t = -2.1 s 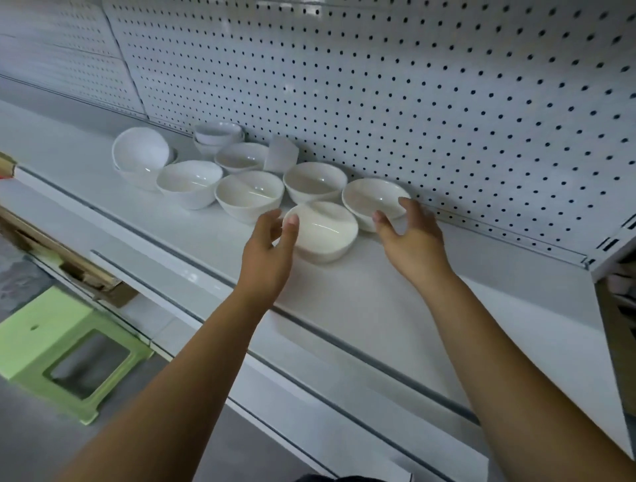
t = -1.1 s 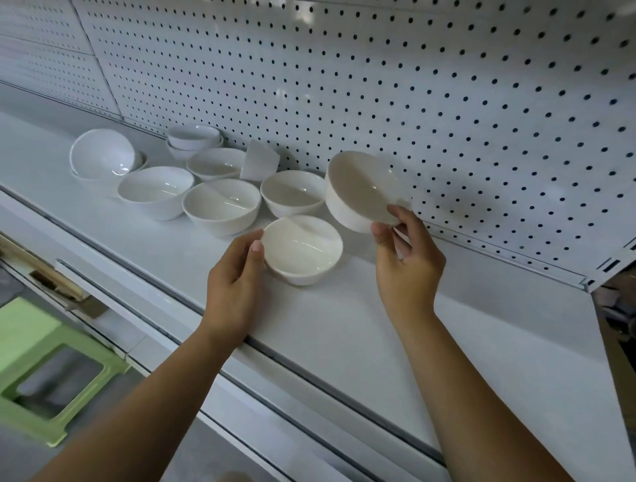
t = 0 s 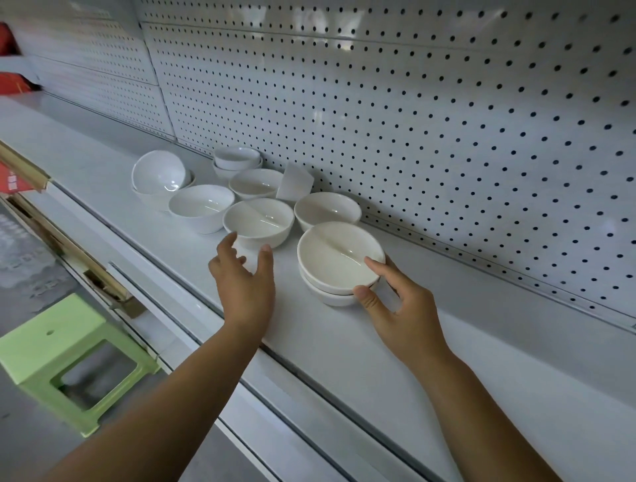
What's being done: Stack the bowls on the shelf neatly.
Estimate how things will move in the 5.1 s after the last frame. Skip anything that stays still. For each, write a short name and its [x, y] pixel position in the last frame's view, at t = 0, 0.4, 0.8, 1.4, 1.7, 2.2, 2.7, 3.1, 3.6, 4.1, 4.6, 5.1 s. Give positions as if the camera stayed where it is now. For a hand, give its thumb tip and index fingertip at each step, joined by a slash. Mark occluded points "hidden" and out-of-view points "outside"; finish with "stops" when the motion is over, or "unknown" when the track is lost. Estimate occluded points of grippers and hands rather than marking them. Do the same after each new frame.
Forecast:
cream ceramic bowl: [336, 289] [336, 289] [335, 281] [342, 285] [343, 286] [387, 271] [414, 265] [417, 262] [421, 266] [419, 265] [407, 264] [368, 254]
cream ceramic bowl: [340, 258] [339, 258] [340, 257] [342, 274] [343, 275] [384, 262] [408, 257] [409, 255] [411, 260] [409, 259] [407, 260] [394, 260]
cream ceramic bowl: [258, 223] [258, 223] [282, 189] [343, 245] [343, 246] [386, 241] [412, 236] [412, 235] [414, 247] [410, 247] [409, 247] [400, 248]
cream ceramic bowl: [327, 211] [327, 211] [327, 211] [327, 211] [327, 211] [327, 211] [328, 215] [339, 189] [417, 208] [416, 223] [415, 223] [410, 226]
left hand: [264, 241]/[234, 230] [263, 237]/[249, 235] [279, 213]/[265, 209] [332, 264]/[318, 255] [332, 268]/[321, 255] [321, 228]/[318, 211] [325, 233]/[315, 224] [332, 209]/[319, 203] [393, 226]/[384, 214] [395, 247]/[388, 229] [399, 245]/[390, 217] [392, 245]/[396, 198]
right hand: [359, 291]/[364, 260] [358, 283]/[362, 252] [336, 293]/[377, 235] [341, 289]/[373, 239] [338, 297]/[372, 242] [371, 288]/[415, 235] [392, 278]/[444, 231] [393, 278]/[445, 227] [393, 278]/[445, 229] [390, 278]/[442, 229] [390, 279]/[443, 233] [379, 280]/[422, 247]

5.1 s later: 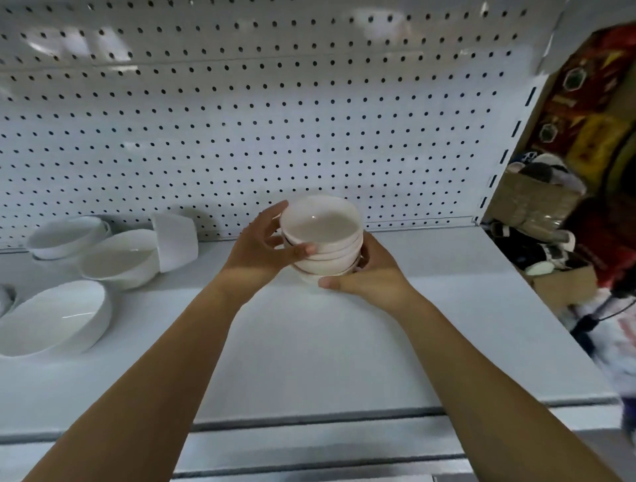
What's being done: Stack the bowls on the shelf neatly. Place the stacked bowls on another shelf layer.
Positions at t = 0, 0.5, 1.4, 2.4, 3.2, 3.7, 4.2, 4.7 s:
cream ceramic bowl: [323, 272] [358, 331] outside hidden hidden hidden hidden hidden
cream ceramic bowl: [323, 260] [362, 315] outside hidden hidden hidden hidden hidden
cream ceramic bowl: [322, 247] [366, 299] outside hidden hidden hidden hidden hidden
cream ceramic bowl: [321, 225] [366, 276] hidden hidden hidden hidden hidden hidden
left hand: [318, 250]/[296, 205] [350, 307]/[347, 245] unknown
right hand: [321, 285]/[336, 237] [345, 340]/[399, 280] unknown

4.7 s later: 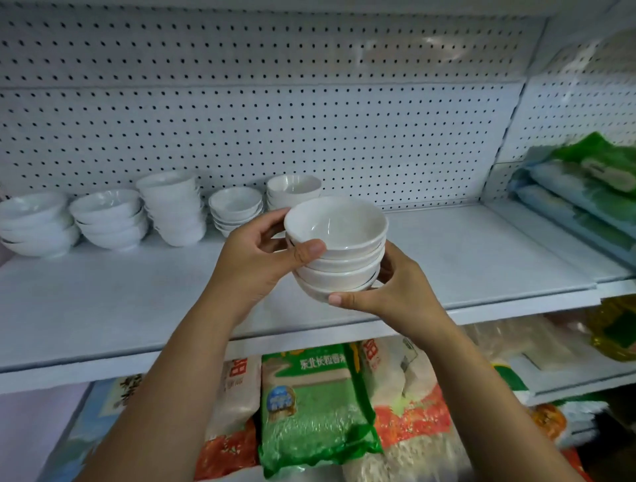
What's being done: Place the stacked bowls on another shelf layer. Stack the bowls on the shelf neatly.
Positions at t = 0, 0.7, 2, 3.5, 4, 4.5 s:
cream ceramic bowl: [336, 284] [381, 249] [368, 238] [357, 213] [361, 220] hidden
cream ceramic bowl: [336, 271] [379, 241] [368, 229] [356, 204] [361, 210] hidden
cream ceramic bowl: [336, 257] [379, 232] [368, 221] [356, 195] [360, 200] hidden
cream ceramic bowl: [336, 229] [379, 214] [367, 205] [355, 183] [360, 187] hidden
left hand: [318, 246]/[305, 210] [367, 232]/[350, 208] [332, 244]/[309, 233] [322, 253]/[306, 246] [298, 295]/[273, 273] outside
right hand: [331, 301]/[351, 241] [376, 272]/[384, 230] [359, 251]/[377, 210] [345, 222]/[366, 208] [330, 285]/[334, 247] outside

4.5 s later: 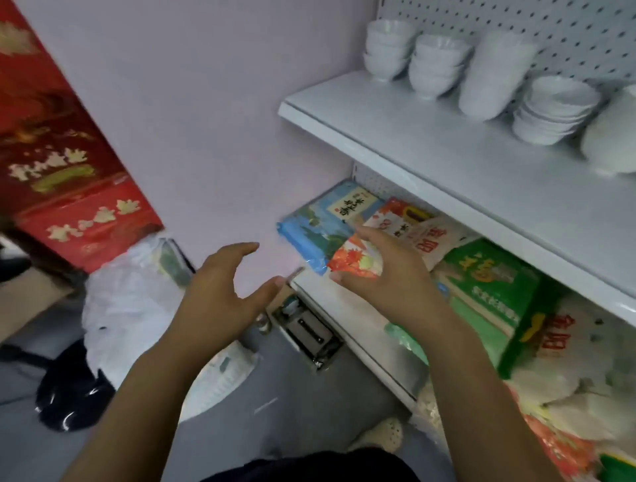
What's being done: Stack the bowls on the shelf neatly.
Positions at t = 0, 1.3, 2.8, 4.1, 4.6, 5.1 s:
left hand: [281, 277]/[261, 238] outside unknown
right hand: [333, 275]/[350, 232] outside unknown

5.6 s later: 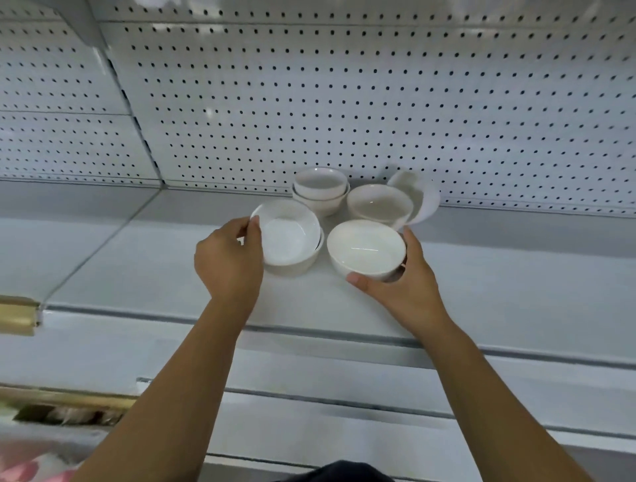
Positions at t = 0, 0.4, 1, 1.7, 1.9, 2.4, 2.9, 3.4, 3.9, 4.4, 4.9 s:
small white bowl: [285, 233] [261, 194] [245, 194] [257, 200] stops
white ceramic cup: [320, 184] [320, 184] [320, 184] [320, 184] [320, 184] [312, 181] [314, 182] [245, 168] [189, 209] stops
left hand: [247, 216]/[250, 220] [222, 187]/[235, 199] [220, 194]/[226, 202] [225, 191]/[233, 207] [253, 213]/[243, 216] [275, 220]/[252, 210] [273, 220]/[253, 211] [181, 239]/[196, 238] [152, 245]/[178, 276] [169, 243]/[179, 261] [239, 250]/[223, 236]
right hand: [349, 278]/[390, 225] [352, 280]/[384, 235] [344, 277]/[392, 221] [367, 240]/[381, 210] [332, 203]/[339, 188] [309, 197]/[337, 199] [321, 182]/[320, 189] [255, 170]/[253, 173] [197, 211]/[198, 217] [203, 225]/[215, 221] [255, 241]/[255, 218]

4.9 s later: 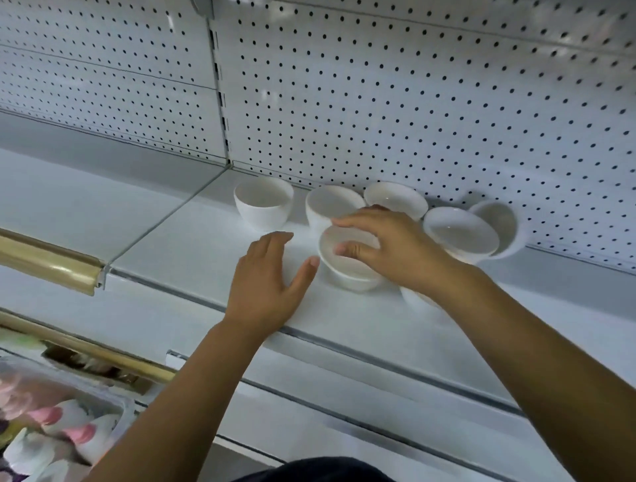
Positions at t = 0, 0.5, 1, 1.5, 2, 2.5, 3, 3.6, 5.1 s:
white ceramic bowl: [418, 299] [418, 299] [449, 272] [371, 239] [364, 252] [370, 253] [359, 246] [360, 244] [374, 265]
cream ceramic bowl: [351, 260] [351, 260] [351, 260] [352, 275] [355, 283] [364, 281] [356, 273] [357, 272] [371, 278]
cream ceramic bowl: [396, 201] [396, 201] [396, 201] [396, 201] [396, 201] [396, 201] [392, 204] [402, 192] [380, 239]
left hand: [315, 256]/[293, 235] [351, 241]/[322, 225] [340, 241]/[324, 234] [308, 232]/[330, 245] [332, 237]/[331, 228] [393, 281]/[348, 230] [383, 275]/[337, 235] [382, 278]/[336, 235] [392, 280]/[351, 220]
right hand: [333, 250]/[333, 224] [411, 321]/[431, 308] [435, 303]/[438, 296] [363, 272]/[373, 275] [360, 281]/[378, 283] [403, 218]/[419, 194] [379, 216]/[409, 193] [390, 204]/[415, 188] [450, 233]/[456, 217]

